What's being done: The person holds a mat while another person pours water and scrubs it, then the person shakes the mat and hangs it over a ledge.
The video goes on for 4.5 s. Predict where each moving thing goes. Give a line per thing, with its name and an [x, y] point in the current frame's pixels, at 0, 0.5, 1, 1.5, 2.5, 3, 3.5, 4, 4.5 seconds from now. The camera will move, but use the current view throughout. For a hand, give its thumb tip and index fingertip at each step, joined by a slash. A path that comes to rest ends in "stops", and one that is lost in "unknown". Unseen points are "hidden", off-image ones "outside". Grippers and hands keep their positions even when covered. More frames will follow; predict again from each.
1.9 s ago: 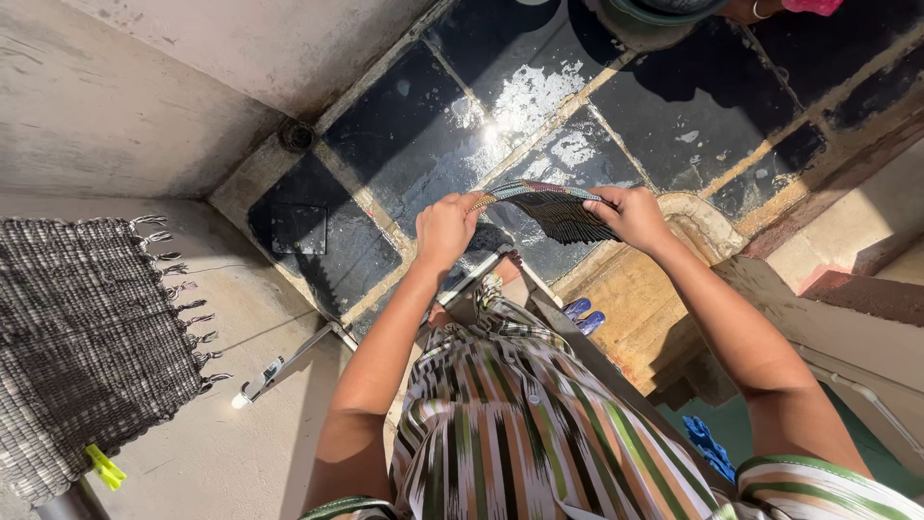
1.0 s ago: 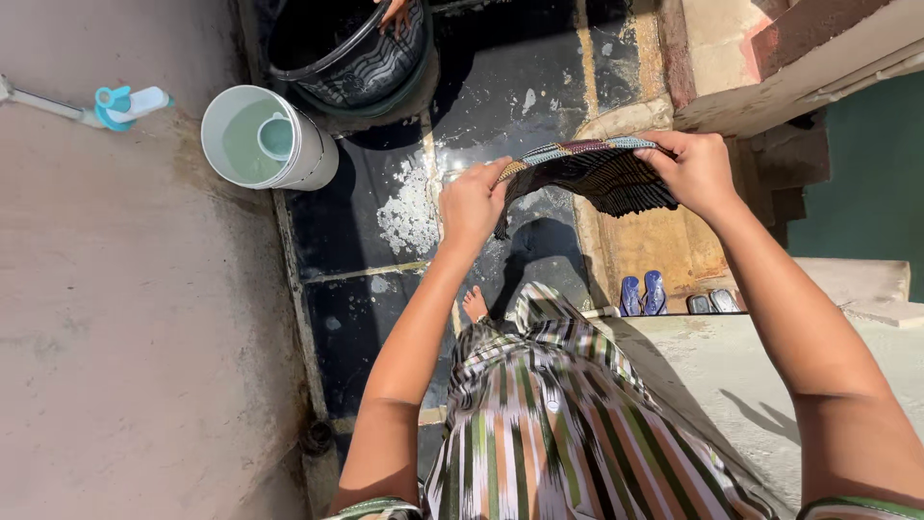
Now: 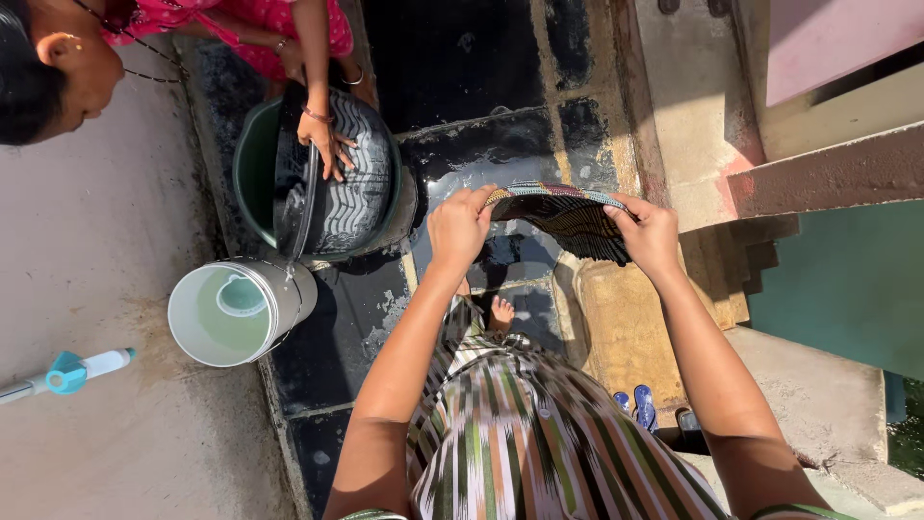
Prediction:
dark multicolored striped mat: [560, 214] [528, 18] outside outside outside outside outside outside outside
left hand: [492, 207]/[494, 187] [449, 27]/[448, 5] outside outside outside outside outside outside outside
right hand: [608, 206]/[612, 194] [574, 10]/outside outside outside outside outside outside outside outside

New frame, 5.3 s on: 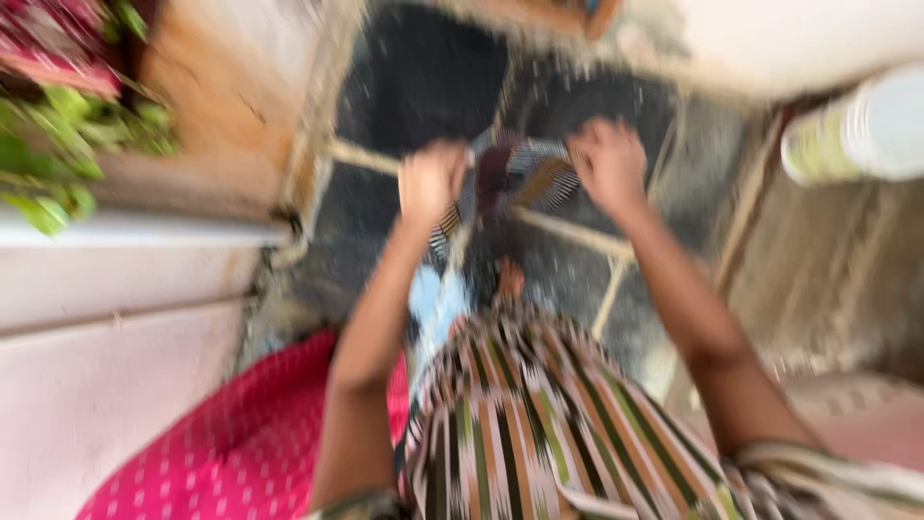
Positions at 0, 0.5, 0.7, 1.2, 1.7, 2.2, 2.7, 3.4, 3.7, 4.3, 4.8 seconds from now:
dark multicolored striped mat: [505, 170] [519, 148] [516, 119] [510, 122] [486, 41] outside outside outside outside outside outside
left hand: [464, 153]/[456, 154] [480, 126]/[458, 128] [504, 131]/[486, 68] [513, 95]/[518, 53] outside outside outside outside outside outside outside
right hand: [578, 158]/[576, 147] [592, 125]/[586, 109] [555, 115]/[555, 103] [512, 82]/[515, 64] [525, 43]/[525, 36] outside outside outside outside outside outside

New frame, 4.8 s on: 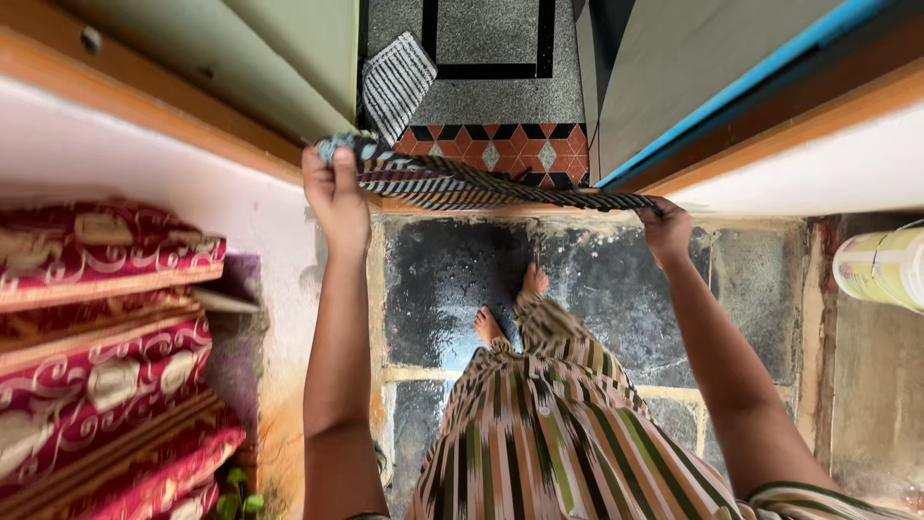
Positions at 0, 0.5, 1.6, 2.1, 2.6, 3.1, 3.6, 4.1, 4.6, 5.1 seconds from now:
dark multicolored striped mat: [469, 185] [482, 145] [481, 75] [449, 106] [466, 103] [435, 114] [413, 99] [388, 67] [402, 14] [404, 17]
left hand: [344, 151]/[347, 156] [361, 93]/[357, 111] [312, 30]/[309, 37] [306, 50]/[302, 57] [479, 141]/[432, 90] [459, 143]/[444, 108] [416, 136]/[403, 96] [399, 105]/[389, 72] [410, 50]/[402, 19] [413, 47]/[406, 20]
right hand: [640, 207]/[640, 203] [601, 135]/[603, 137] [607, 24]/[614, 32] [590, 58]/[601, 60] [489, 92]/[489, 96] [465, 137]/[460, 107] [475, 111]/[468, 111] [463, 77]/[458, 77] [445, 26]/[445, 30] [458, 28]/[458, 29]

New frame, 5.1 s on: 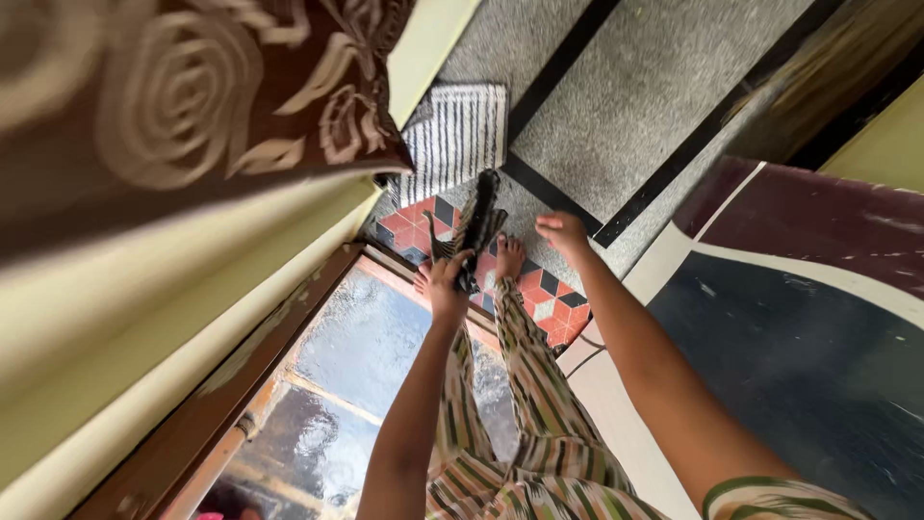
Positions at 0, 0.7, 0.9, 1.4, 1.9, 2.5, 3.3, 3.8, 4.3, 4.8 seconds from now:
dark multicolored striped mat: [474, 231] [459, 204] [456, 206] [462, 208] [479, 194] [506, 205] [505, 165] [492, 148] [490, 149] [527, 159]
white and grey striped mat: [452, 140] [453, 135] [454, 139] [482, 133] [716, 90] [605, 100] [605, 100] [562, 146] [591, 139] [626, 130]
left hand: [459, 275]/[471, 252] [458, 243]/[453, 223] [456, 243]/[449, 225] [456, 247]/[452, 228] [472, 233]/[464, 209] [488, 241]/[483, 215] [489, 213]/[491, 191] [474, 179]/[475, 156] [477, 187]/[479, 163] [510, 205]/[524, 179]
right hand: [534, 225]/[536, 216] [505, 163]/[520, 152] [492, 166]/[520, 151] [490, 156]/[491, 151] [718, 63]/[705, 51] [533, 233]/[575, 213] [575, 190]/[582, 179] [554, 150]/[559, 149] unknown

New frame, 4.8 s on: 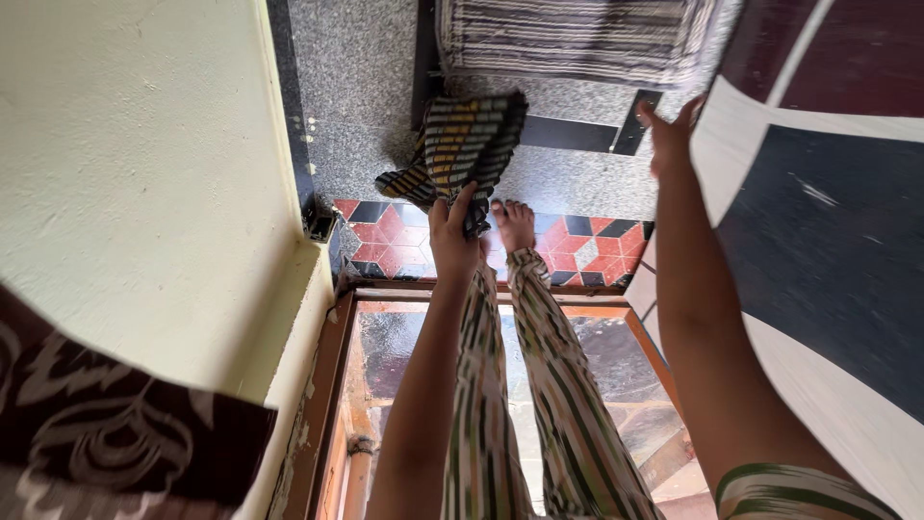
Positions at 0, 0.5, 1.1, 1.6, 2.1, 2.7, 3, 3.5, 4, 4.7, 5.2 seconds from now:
dark multicolored striped mat: [462, 152] [534, 230] [691, 422] outside outside outside outside outside outside outside outside
left hand: [471, 224]/[471, 184] [526, 315]/[525, 275] [532, 467]/[520, 439] outside outside outside outside outside outside outside outside
right hand: [640, 104]/[694, 97] [525, 315]/[520, 270] [791, 452]/[750, 399] outside outside outside outside outside outside outside outside

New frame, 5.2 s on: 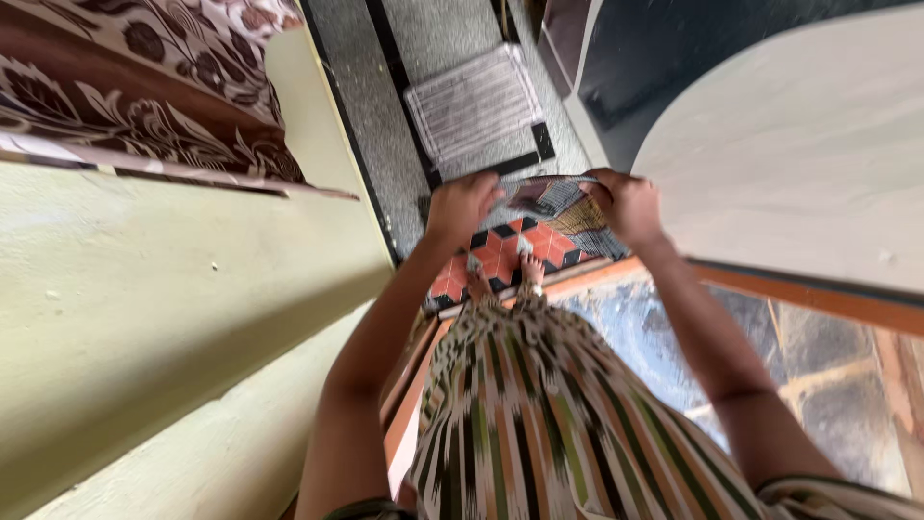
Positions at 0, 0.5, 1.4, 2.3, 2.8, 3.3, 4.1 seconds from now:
dark multicolored striped mat: [546, 202] [550, 191] [521, 223] [536, 223] [526, 221] [520, 218] [537, 162]
left hand: [506, 187]/[493, 177] [498, 184]/[500, 175] [477, 220]/[477, 215] [500, 220]/[469, 215] [531, 218]/[498, 225] [535, 221]/[528, 214] [550, 199]/[542, 183]
right hand: [584, 184]/[586, 177] [594, 201]/[593, 192] [561, 225]/[560, 217] [565, 250]/[559, 246] [562, 255]/[561, 251] [553, 252]/[548, 238] [558, 240]/[569, 218]

